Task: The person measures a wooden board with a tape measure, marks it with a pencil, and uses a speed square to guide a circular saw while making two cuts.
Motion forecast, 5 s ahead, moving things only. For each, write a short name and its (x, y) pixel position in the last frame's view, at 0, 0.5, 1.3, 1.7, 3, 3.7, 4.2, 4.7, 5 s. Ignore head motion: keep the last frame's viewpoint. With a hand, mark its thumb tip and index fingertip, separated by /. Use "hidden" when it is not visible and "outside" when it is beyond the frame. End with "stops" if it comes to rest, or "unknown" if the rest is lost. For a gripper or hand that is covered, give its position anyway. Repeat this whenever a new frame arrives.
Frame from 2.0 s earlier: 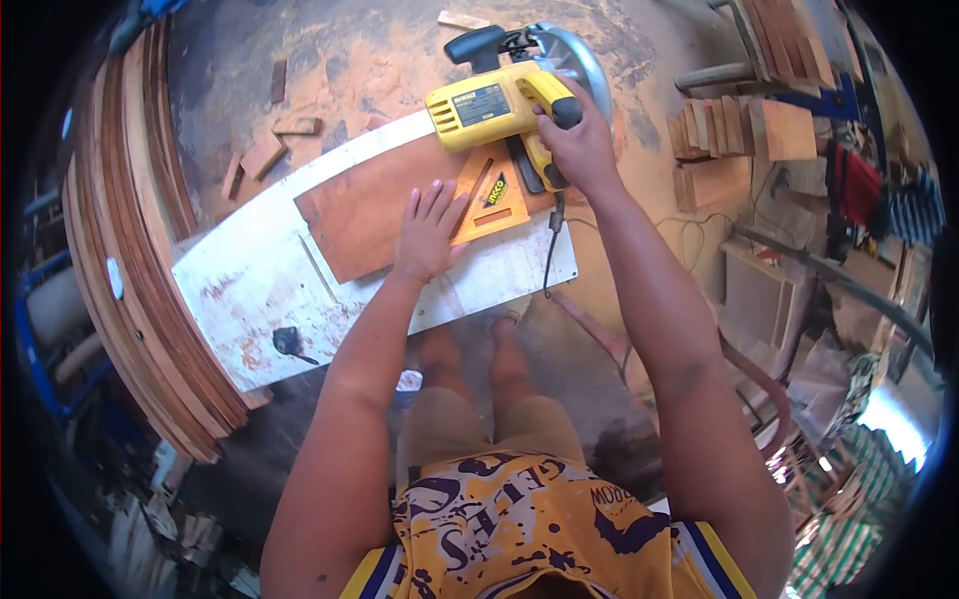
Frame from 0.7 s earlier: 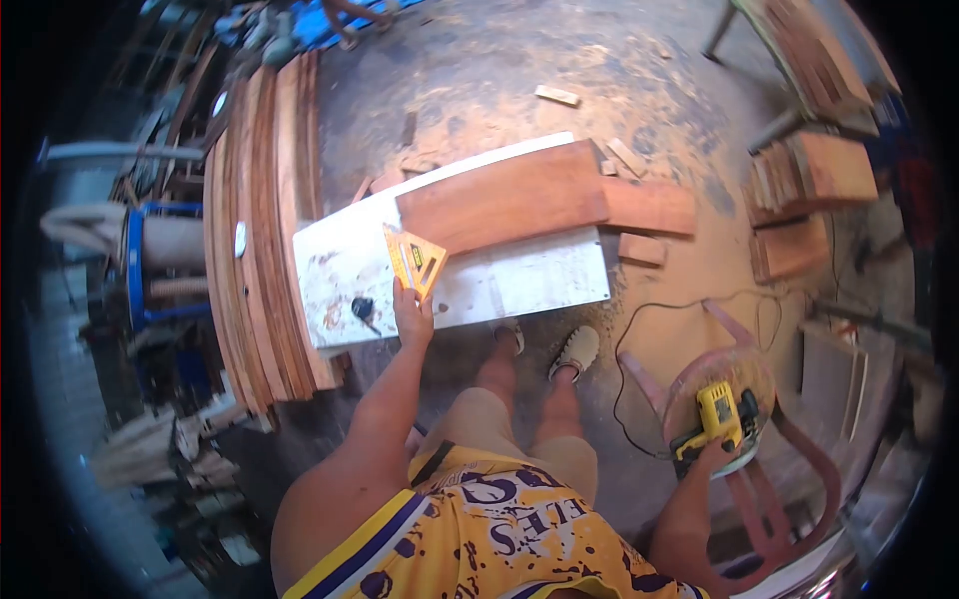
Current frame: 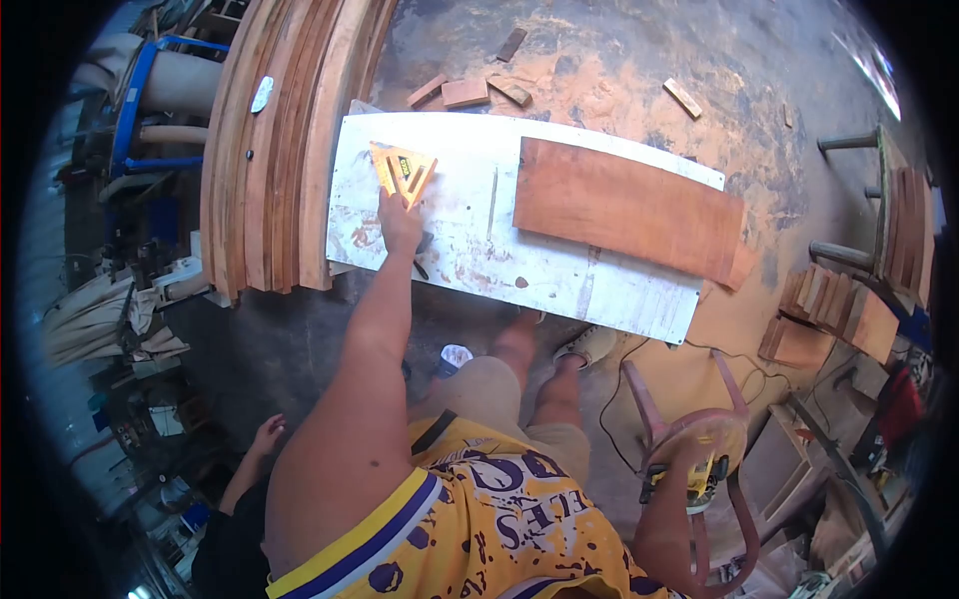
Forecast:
wide reddish wooden board: (629, 207) (629, 207) (641, 246) (648, 249) (657, 238) stops
blue and black tape measure: (421, 243) (421, 243) (421, 243) (421, 243) (428, 236) (588, 315) (746, 308) (770, 239) (771, 233)
light wooden pencil: (493, 201) hidden hidden (708, 239) (593, 316) (584, 301) (743, 295) (768, 224) (769, 218)
left hand: (417, 207)/(406, 204) (493, 178)/(484, 150) (583, 304)/(558, 277) (649, 293)/(639, 285) (441, 239)/(417, 223) (576, 302)/(576, 300) (530, 202)/(526, 208) (554, 149)/(547, 154) (558, 149)/(550, 151)
right hand: (695, 425)/(711, 426) (483, 212)/(487, 197) (682, 259)/(680, 258) (720, 262)/(715, 254) (590, 322)/(594, 324) (577, 326)/(586, 308) (735, 321)/(740, 296) (763, 249)/(765, 228) (768, 248)/(768, 226)

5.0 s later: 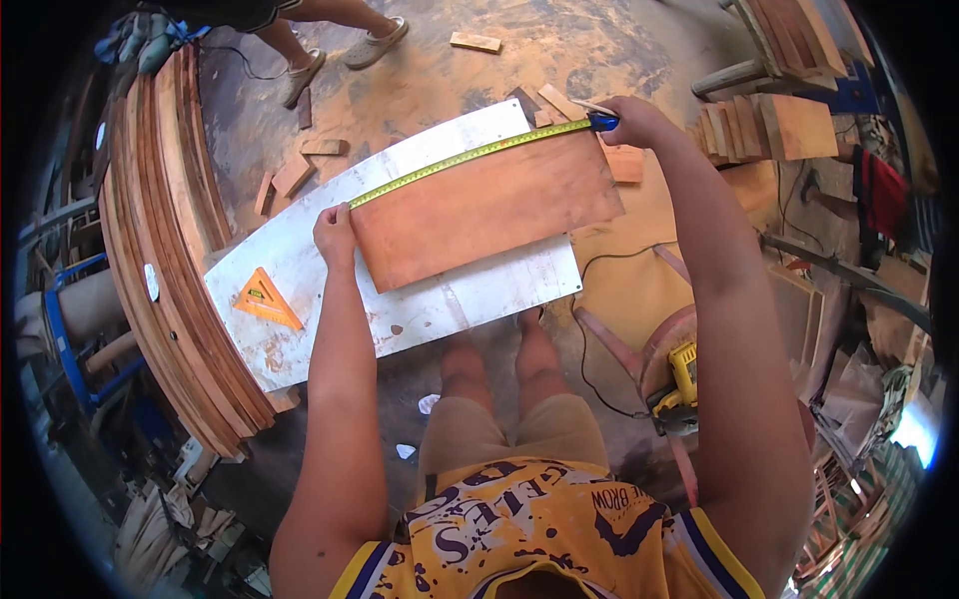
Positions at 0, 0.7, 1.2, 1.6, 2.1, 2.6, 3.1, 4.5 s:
light wooden pencil: (593, 106) (589, 108) (600, 109) (629, 150) (614, 165) (604, 166) (602, 164) (623, 131)
left hand: (344, 203)/(342, 208) (566, 128)/(564, 124) (567, 131)/(560, 127) stops
right hand: (607, 140)/(596, 116) (607, 139)/(596, 116) (604, 140)/(601, 119) (625, 153)/(612, 142) (598, 145)/(590, 133) (582, 139)/(584, 135) (578, 140)/(580, 138) (602, 106)/(619, 97)

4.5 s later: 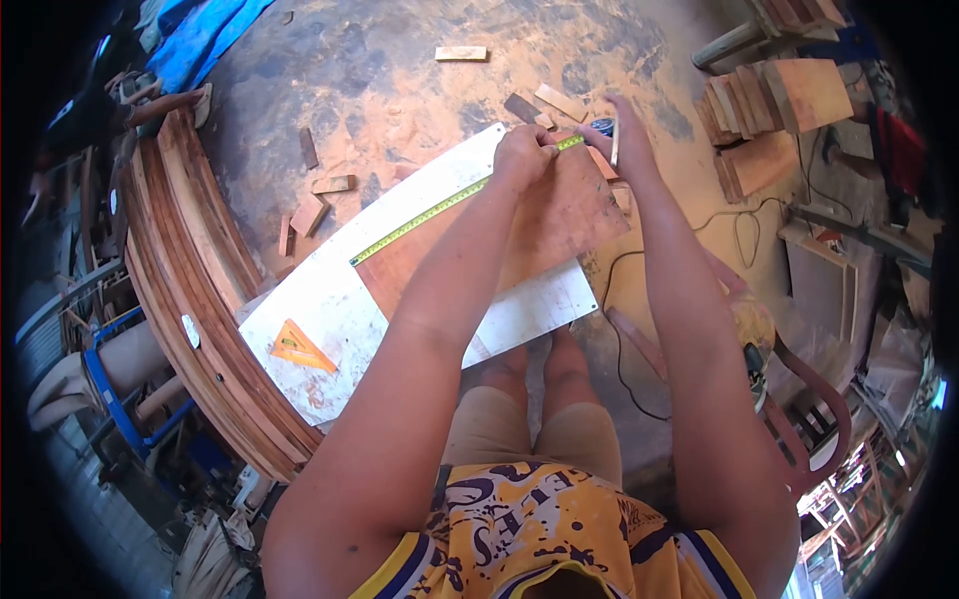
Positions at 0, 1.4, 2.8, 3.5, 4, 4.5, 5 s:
orange speed square: (298, 346) (290, 342) (575, 218) stops
blue and black tape measure: (601, 130) (368, 328) (369, 342) stops
light wooden pencil: (614, 142) (369, 378) (627, 261) (635, 260) (647, 263) (618, 174) (614, 207)
left hand: (555, 150)/(547, 149) (318, 349)/(308, 350) (546, 276)/(538, 267) (553, 268)/(545, 240) stops
right hand: (587, 119)/(604, 104) (357, 369)/(345, 349) (597, 238)/(607, 236) (599, 238)/(607, 240) (620, 234)/(621, 233) (587, 158)/(587, 155) (590, 191)/(591, 183)

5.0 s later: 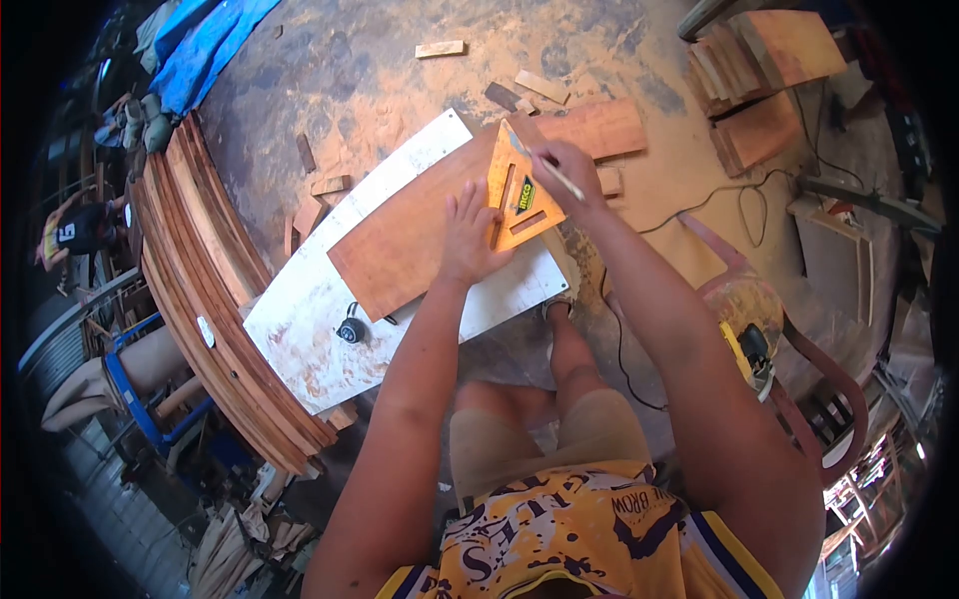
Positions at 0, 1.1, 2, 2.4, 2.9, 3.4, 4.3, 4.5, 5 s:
yellow circular saw: (748, 350) (748, 350) (748, 350) (748, 350) (729, 356) (657, 326) (562, 281) stops
orange speed square: (520, 192) (497, 207) (465, 228) stops
light wooden pencil: (556, 174) (606, 356) (305, 339) stops
left hand: (511, 244)/(497, 218) (487, 264)/(475, 257) (310, 338)/(313, 339) (418, 312)/(390, 281) (462, 270)/(445, 256) (461, 272)/(446, 269) (460, 275)/(449, 262) stops
right hand: (534, 162)/(536, 154) (587, 351)/(587, 344) (390, 381)/(395, 356) (702, 404)/(715, 413) (729, 378)/(728, 380) (670, 378)/(671, 366) (562, 347)/(562, 330) (560, 346)/(561, 330) (568, 344)/(571, 329)

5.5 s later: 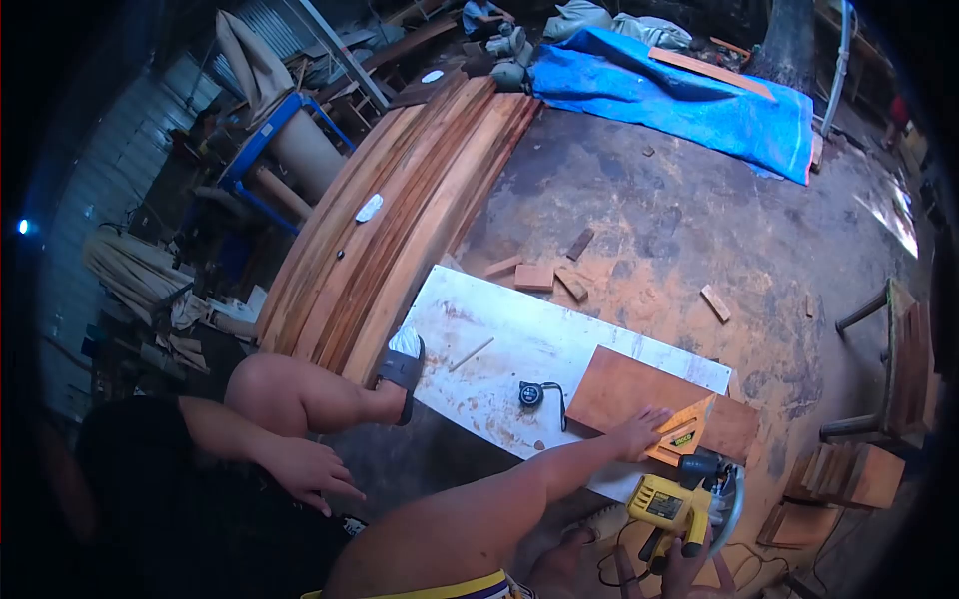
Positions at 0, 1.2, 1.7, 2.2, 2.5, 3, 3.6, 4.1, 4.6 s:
left hand: (644, 458)/(654, 442) (645, 451)/(643, 443) (646, 450)/(645, 443) (648, 448)/(645, 442) (648, 448)/(646, 442) (646, 452)/(652, 441) (648, 451)/(673, 425) unknown

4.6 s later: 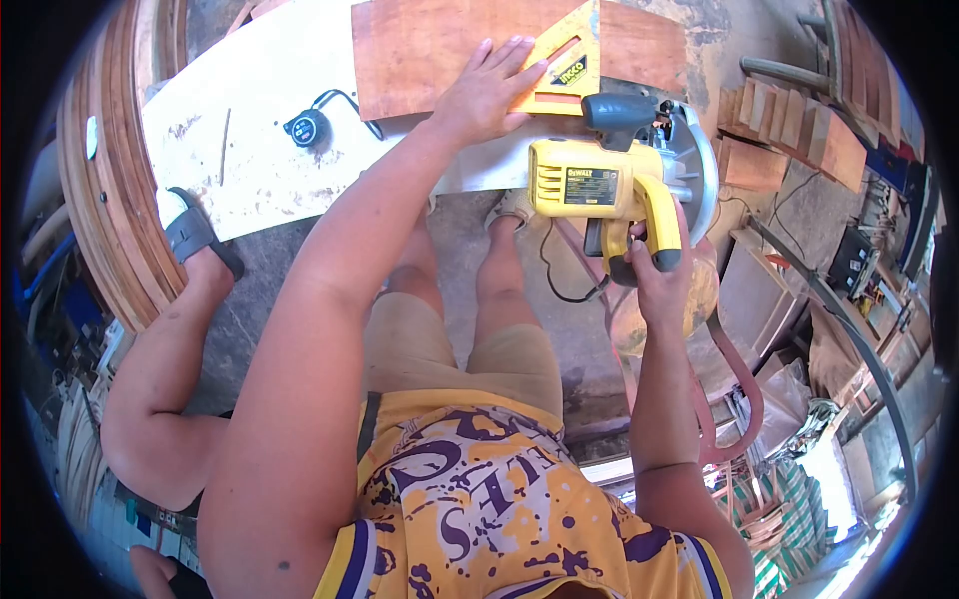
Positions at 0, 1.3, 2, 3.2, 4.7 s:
left hand: (523, 112)/(548, 62) (514, 111)/(523, 56) (506, 111)/(516, 51) (503, 107)/(517, 50) unknown

